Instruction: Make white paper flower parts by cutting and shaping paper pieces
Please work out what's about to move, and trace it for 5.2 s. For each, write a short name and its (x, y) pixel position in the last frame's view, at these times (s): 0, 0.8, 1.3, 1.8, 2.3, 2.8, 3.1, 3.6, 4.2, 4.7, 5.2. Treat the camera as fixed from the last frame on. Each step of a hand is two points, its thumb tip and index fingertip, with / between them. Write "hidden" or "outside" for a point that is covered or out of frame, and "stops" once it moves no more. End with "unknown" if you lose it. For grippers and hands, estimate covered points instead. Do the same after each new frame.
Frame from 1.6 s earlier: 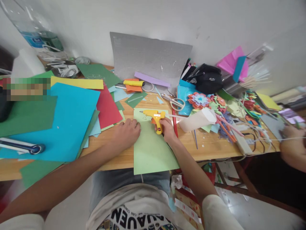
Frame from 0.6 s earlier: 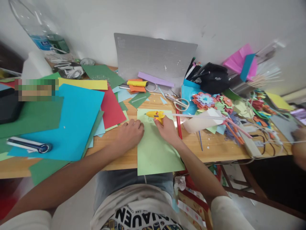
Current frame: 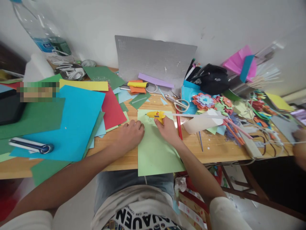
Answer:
yellow hot glue gun: (157, 115) (161, 117) (181, 125) (188, 128) (183, 125) (189, 125) (201, 134) (193, 136) (188, 134) (188, 136) (190, 130)
white tissue paper flower: hidden hidden (138, 120) (139, 118) (138, 119) (148, 125) (147, 131) (140, 132) (138, 128) (132, 127) (136, 132)
left hand: (140, 131)/(140, 130) (135, 123)/(141, 113) (142, 116)/(139, 110) (145, 112)/(141, 111) (149, 122)/(142, 113) (154, 130)/(152, 115) (150, 136)/(153, 126) (145, 136)/(146, 129) (146, 131)/(141, 123) (141, 126)/(134, 117) (140, 134)/(140, 129)
right hand: (155, 119)/(157, 123) (158, 120)/(157, 123) (177, 130)/(176, 128) (185, 132)/(181, 129) (181, 128)/(177, 128) (186, 134)/(184, 129) (198, 142)/(195, 140) (193, 143)/(191, 139) (188, 141)/(185, 135) (185, 142)/(186, 140) (184, 137)/(181, 135)

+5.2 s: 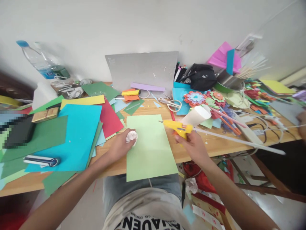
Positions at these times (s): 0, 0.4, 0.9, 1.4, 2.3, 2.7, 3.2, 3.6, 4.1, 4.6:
yellow hot glue gun: (180, 128) (146, 121) (146, 119) (151, 118) (149, 121) (176, 126) (184, 129) (186, 133) (197, 135) (229, 133)
white tissue paper flower: (132, 137) (130, 136) (126, 129) (129, 130) (129, 131) (129, 131) (141, 121) (141, 124) (145, 130) (145, 130)
left hand: (135, 138)/(136, 134) (135, 137)/(134, 136) (134, 127)/(130, 123) (136, 129)/(129, 123) (135, 131)/(128, 123) (135, 128)/(132, 126) (141, 120)/(137, 111) (140, 121)/(136, 114) (146, 127)/(142, 121) (145, 127)/(143, 121)
right hand: (174, 136)/(173, 134) (146, 126)/(147, 125) (146, 123)/(146, 124) (151, 123)/(150, 124) (149, 126)/(148, 127) (175, 131)/(175, 128) (180, 137)/(183, 131) (182, 143)/(188, 133) (195, 144)/(194, 142) (220, 139)/(218, 141)

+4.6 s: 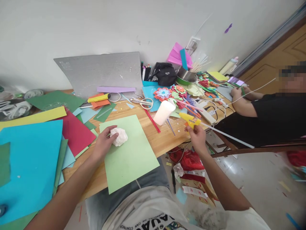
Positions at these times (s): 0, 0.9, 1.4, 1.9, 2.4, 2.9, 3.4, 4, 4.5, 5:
yellow hot glue gun: (191, 120) (164, 130) stops
white tissue paper flower: (119, 136) (120, 137) (115, 139) (60, 147) (40, 154) stops
white tissue roll: (164, 112) (164, 112) (164, 112) (164, 112) (158, 90) (119, 144) (126, 128) (131, 128) (132, 132) (127, 135)
left hand: (120, 132)/(118, 127) (122, 133)/(119, 127) (118, 136)/(116, 130) (56, 145)/(64, 136) (78, 130)/(77, 116) (109, 140)/(122, 139) (91, 135)/(99, 137) (49, 139)/(48, 147) (23, 158)/(21, 155) (39, 159)/(40, 148)
right hand: (188, 127)/(187, 128) (164, 137)/(168, 134) (174, 145)/(177, 133) (167, 120)/(168, 118) (160, 90)/(164, 85) (119, 156)/(123, 116) (128, 121)/(121, 125) (131, 124)/(123, 125) (129, 131)/(127, 124) (124, 135)/(127, 121)

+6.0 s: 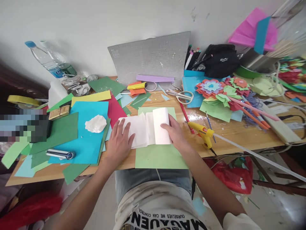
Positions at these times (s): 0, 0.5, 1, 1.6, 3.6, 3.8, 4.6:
white tissue roll: (162, 126) (165, 125) (165, 125) (166, 125) hidden (195, 116) (134, 117)
left hand: (133, 134)/(131, 124) (122, 136)/(122, 130) (115, 136)/(119, 129) (138, 139)/(140, 131) (142, 131)/(141, 117) (142, 131)/(141, 118) (116, 140)/(118, 133)
right hand: (162, 125)/(161, 114) (164, 125)/(168, 109) (166, 125)/(169, 109) (165, 125)/(167, 111) unknown

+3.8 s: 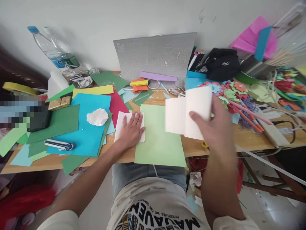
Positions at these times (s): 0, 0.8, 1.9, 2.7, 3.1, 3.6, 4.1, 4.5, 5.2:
white tissue roll: (198, 113) (139, 111) (145, 123) (147, 123) (158, 118) (159, 116) (154, 121) (158, 120) (156, 119)
left hand: (143, 127)/(142, 114) (118, 134)/(119, 127) (118, 135)/(119, 128) (138, 126)/(139, 116) (140, 125)/(140, 114) (140, 118)/(141, 114) (144, 114)/(150, 116) (141, 113)/(140, 118) (121, 119)/(121, 122)
right hand: (185, 115)/(197, 93) (137, 108)/(137, 99) (141, 121)/(146, 111) (140, 123)/(148, 112) (151, 118)/(161, 104) (159, 114)/(156, 103) (154, 123)/(159, 104) (165, 115)/(154, 114) (152, 120)/(161, 106)

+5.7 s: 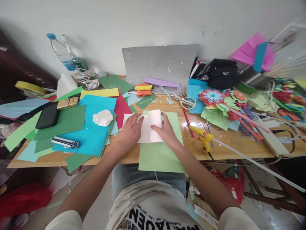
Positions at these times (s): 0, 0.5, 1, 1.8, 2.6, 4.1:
white tissue roll: (156, 126) (158, 125) (160, 123) (158, 125) (156, 123) (167, 121)
left hand: (138, 124)/(141, 117) (147, 127)/(147, 117) (151, 117)/(151, 119) (131, 122)/(129, 126) (125, 124)/(125, 125) (142, 124)/(144, 115)

